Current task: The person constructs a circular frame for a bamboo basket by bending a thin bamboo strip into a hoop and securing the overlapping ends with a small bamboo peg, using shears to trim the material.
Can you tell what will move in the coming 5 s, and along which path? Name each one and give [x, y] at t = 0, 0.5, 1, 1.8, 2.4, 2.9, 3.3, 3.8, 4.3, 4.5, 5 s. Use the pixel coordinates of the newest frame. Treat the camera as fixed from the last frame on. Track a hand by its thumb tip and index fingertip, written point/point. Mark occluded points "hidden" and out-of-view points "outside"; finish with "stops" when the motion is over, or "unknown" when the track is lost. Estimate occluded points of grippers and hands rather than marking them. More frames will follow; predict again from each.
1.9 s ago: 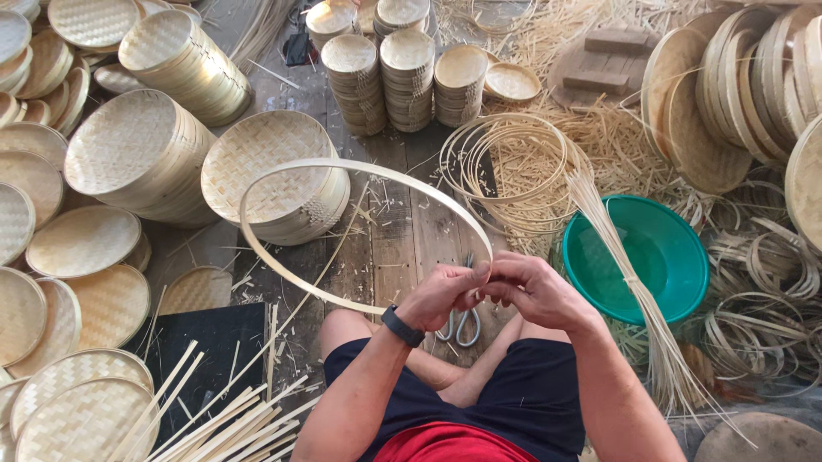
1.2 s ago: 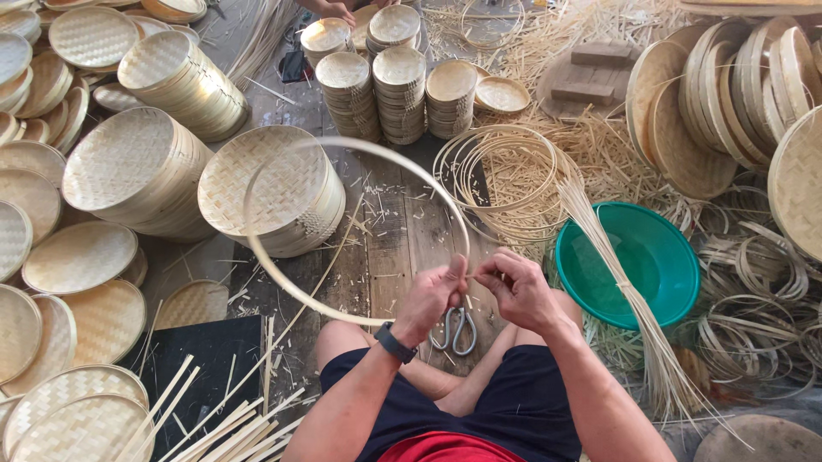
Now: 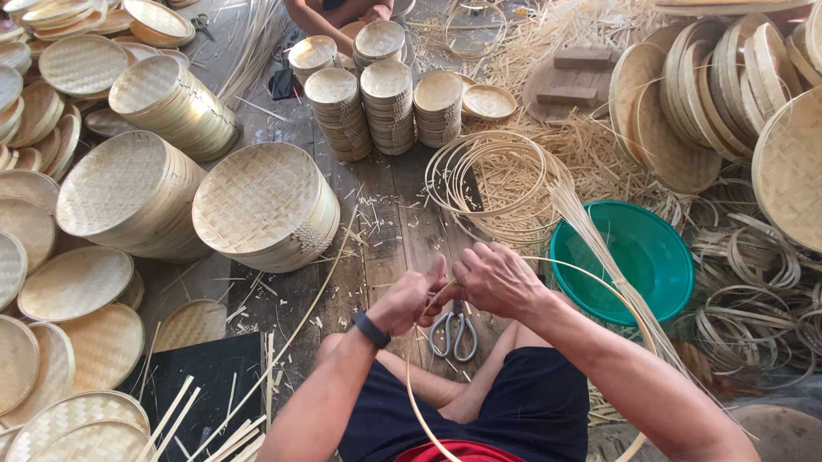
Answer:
bamboo hoop: [529, 363] [527, 372] [469, 258] [455, 266] [516, 155] stops
flat bamboo rim strip: hidden hidden hidden hidden hidden [251, 374] [391, 344] [516, 352] [422, 378] [433, 385] [434, 345]
left hand: [437, 256]/[449, 298] [431, 244]/[440, 292] [343, 245]/[362, 258] [337, 274]/[345, 272] [334, 444]/[329, 417] [245, 380]/[247, 375] [378, 363]/[377, 353] [260, 426]/[258, 431] [216, 324]/[215, 313] [346, 304]/[360, 294] [437, 290]/[435, 306]
right hand: [449, 291]/[469, 275] [450, 283]/[459, 275] [595, 225]/[563, 237] [553, 264]/[544, 265] [528, 296]/[523, 299] [486, 316]/[483, 314] [436, 310]/[428, 315] outside/[817, 269] [618, 220]/[622, 209] [490, 278]/[476, 264] [480, 313]/[436, 305]

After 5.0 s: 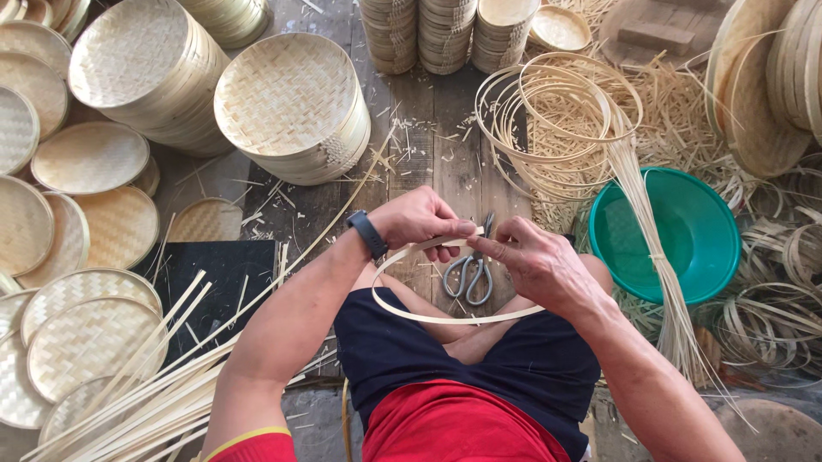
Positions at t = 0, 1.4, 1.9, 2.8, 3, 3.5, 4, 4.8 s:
flat bamboo rim strip: [456, 282] [463, 284] [416, 236] [453, 196] [508, 184] [442, 201] [502, 205] [522, 206]
thin bamboo binding strip: hidden hidden [685, 375] outside [569, 265] [570, 310] [538, 276] [513, 275]
left hand: [471, 227]/[464, 244] [395, 255]/[400, 265] [349, 227]/[357, 244] [395, 223]/[401, 221] [453, 232]/[461, 233] [408, 233]/[418, 237] [458, 253]/[466, 257] [475, 255]/[483, 263]
right hand: [512, 259]/[468, 243] [543, 254]/[545, 251] [702, 393]/[689, 389] outside [578, 274]/[578, 267] [593, 315]/[632, 306] [559, 290]/[557, 293] [519, 276]/[524, 280]

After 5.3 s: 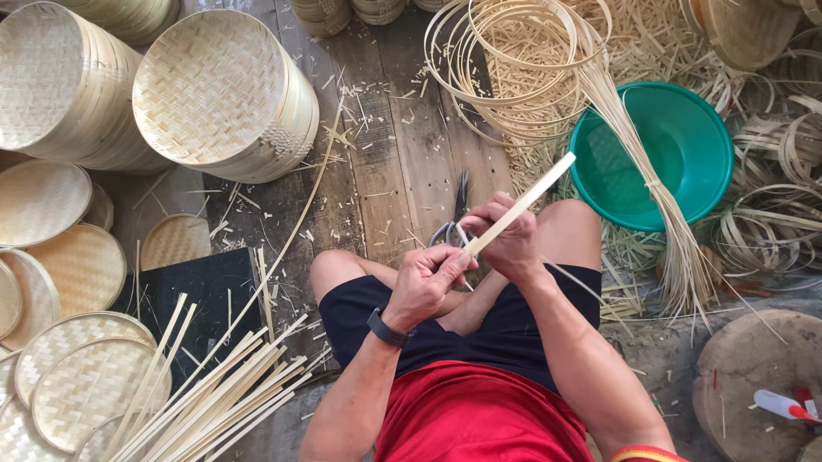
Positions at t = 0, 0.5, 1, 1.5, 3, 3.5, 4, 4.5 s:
flat bamboo rim strip: [516, 209] [465, 218] [447, 171] [526, 235] [446, 177] [415, 209] [409, 207] [433, 187]
thin bamboo binding strip: [546, 261] [486, 244] [500, 260] [481, 166] [468, 224] [431, 216] [395, 209] [407, 281]
left hand: [464, 256]/[472, 263] [457, 247]/[465, 242] [418, 218]/[426, 218] [470, 284]/[476, 292] [411, 246]/[422, 236] [426, 253]/[429, 243] [425, 247]/[429, 245] [408, 229]/[418, 229]
right hand: [467, 221]/[471, 218] [460, 234]/[467, 224] [537, 271]/[531, 288] [451, 163]/[451, 180] [430, 233]/[421, 228] [413, 269]/[402, 245] [427, 248]/[415, 204] [426, 307]/[418, 304]

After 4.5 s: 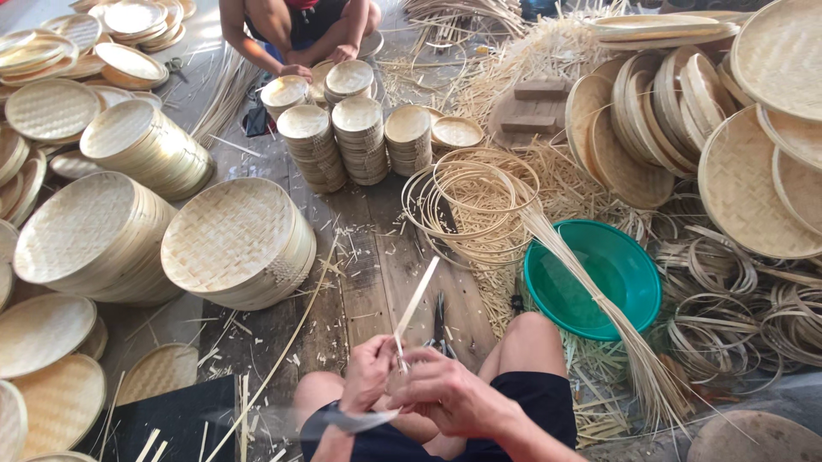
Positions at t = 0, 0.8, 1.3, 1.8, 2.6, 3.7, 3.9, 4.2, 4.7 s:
flat bamboo rim strip: [415, 302] [388, 314] [434, 278] [391, 319] [392, 338] [330, 371] [308, 418] [332, 438] [289, 389]
thin bamboo binding strip: [396, 385] [359, 350] [389, 375] [373, 341] [468, 398] [410, 278] [399, 325] [373, 294] [369, 406]
left hand: [395, 339]/[403, 341] [404, 358]/[410, 347] [403, 360]/[412, 362] [402, 358]/[409, 355] [354, 375]/[343, 367] [387, 322]/[390, 320] [390, 321]/[395, 317] [402, 329]/[408, 323] [401, 328]/[411, 330]
right hand: [415, 403]/[407, 399] [417, 365]/[418, 349] [429, 339]/[427, 341] [416, 356]/[416, 347] [359, 364]/[343, 367] [397, 347]/[391, 342] [404, 345]/[407, 343] [409, 321]/[413, 318] [436, 311]/[419, 302]

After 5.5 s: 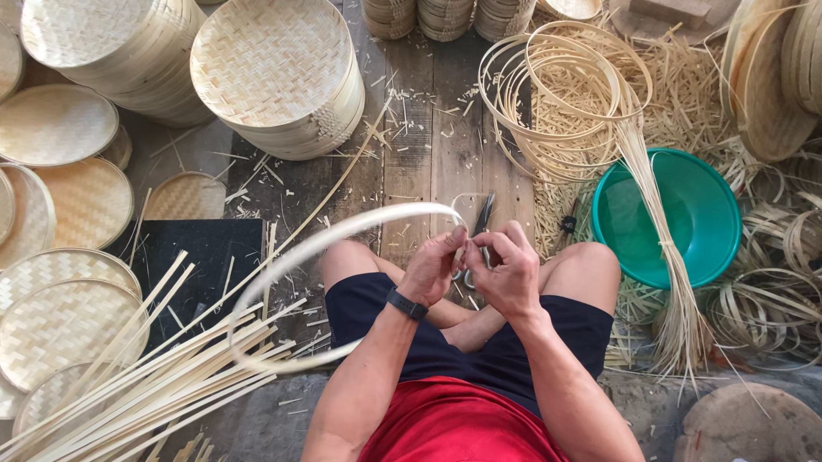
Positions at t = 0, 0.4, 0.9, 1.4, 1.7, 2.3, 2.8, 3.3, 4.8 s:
flat bamboo rim strip: [344, 289] [344, 239] [381, 217] [399, 159] [546, 229] [522, 303] [535, 311] [550, 318] [566, 81]
thin bamboo binding strip: [465, 205] [453, 227] [469, 195] [511, 183] [436, 160] [504, 232] [540, 197] [539, 213] [630, 268]
left hand: [458, 230]/[466, 245] [459, 227]/[468, 240] [480, 249]/[482, 268] [464, 242]/[464, 238] [459, 238]/[455, 240] [438, 227]/[444, 240] [445, 198]/[471, 237] [457, 200]/[458, 249] [313, 264]/[285, 240]
right hand: [470, 244]/[477, 242] [482, 236]/[479, 234] [492, 201]/[482, 191] [534, 188]/[520, 175] [497, 163]/[493, 161] [517, 253]/[495, 246] [463, 247]/[463, 231] [471, 244]/[476, 236] [635, 268]/[632, 243]

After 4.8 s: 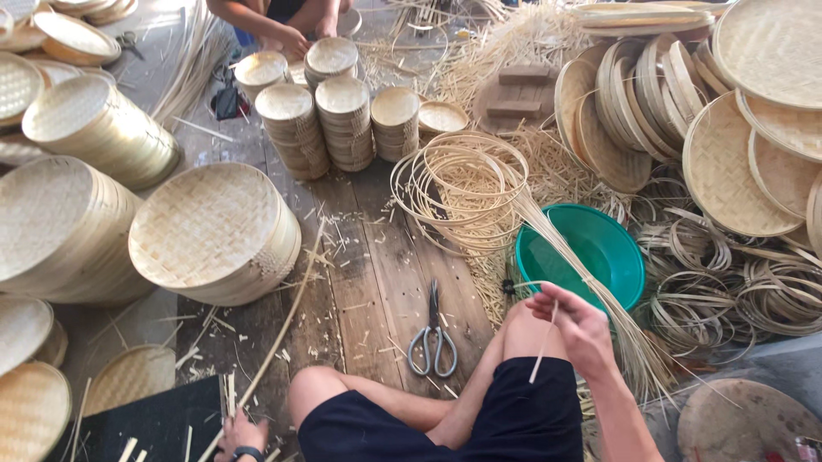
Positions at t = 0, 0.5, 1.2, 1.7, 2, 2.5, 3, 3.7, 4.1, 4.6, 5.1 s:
flat bamboo rim strip: [272, 350] [304, 333] [475, 374] [551, 366] [494, 374] [416, 418] [402, 388] [402, 383] [399, 380] [396, 293] [410, 258]
thin bamboo binding strip: [552, 312] [558, 301] [690, 300] [797, 310] [697, 309] [494, 305] [490, 300] [486, 307] [485, 311] [444, 303] [431, 316]
left hand: [271, 410]/[236, 394] [267, 389]/[266, 380] [340, 437]/[336, 428] unknown
right hand: [556, 311]/[545, 290] [554, 315]/[542, 304] [648, 281]/[651, 266] [791, 282]/[806, 278] [748, 245]/[768, 231] [472, 312]/[440, 305] [456, 335]/[417, 336] [463, 330]/[430, 326] [463, 334]/[435, 333] [462, 301]/[466, 303] [441, 321]/[447, 320]

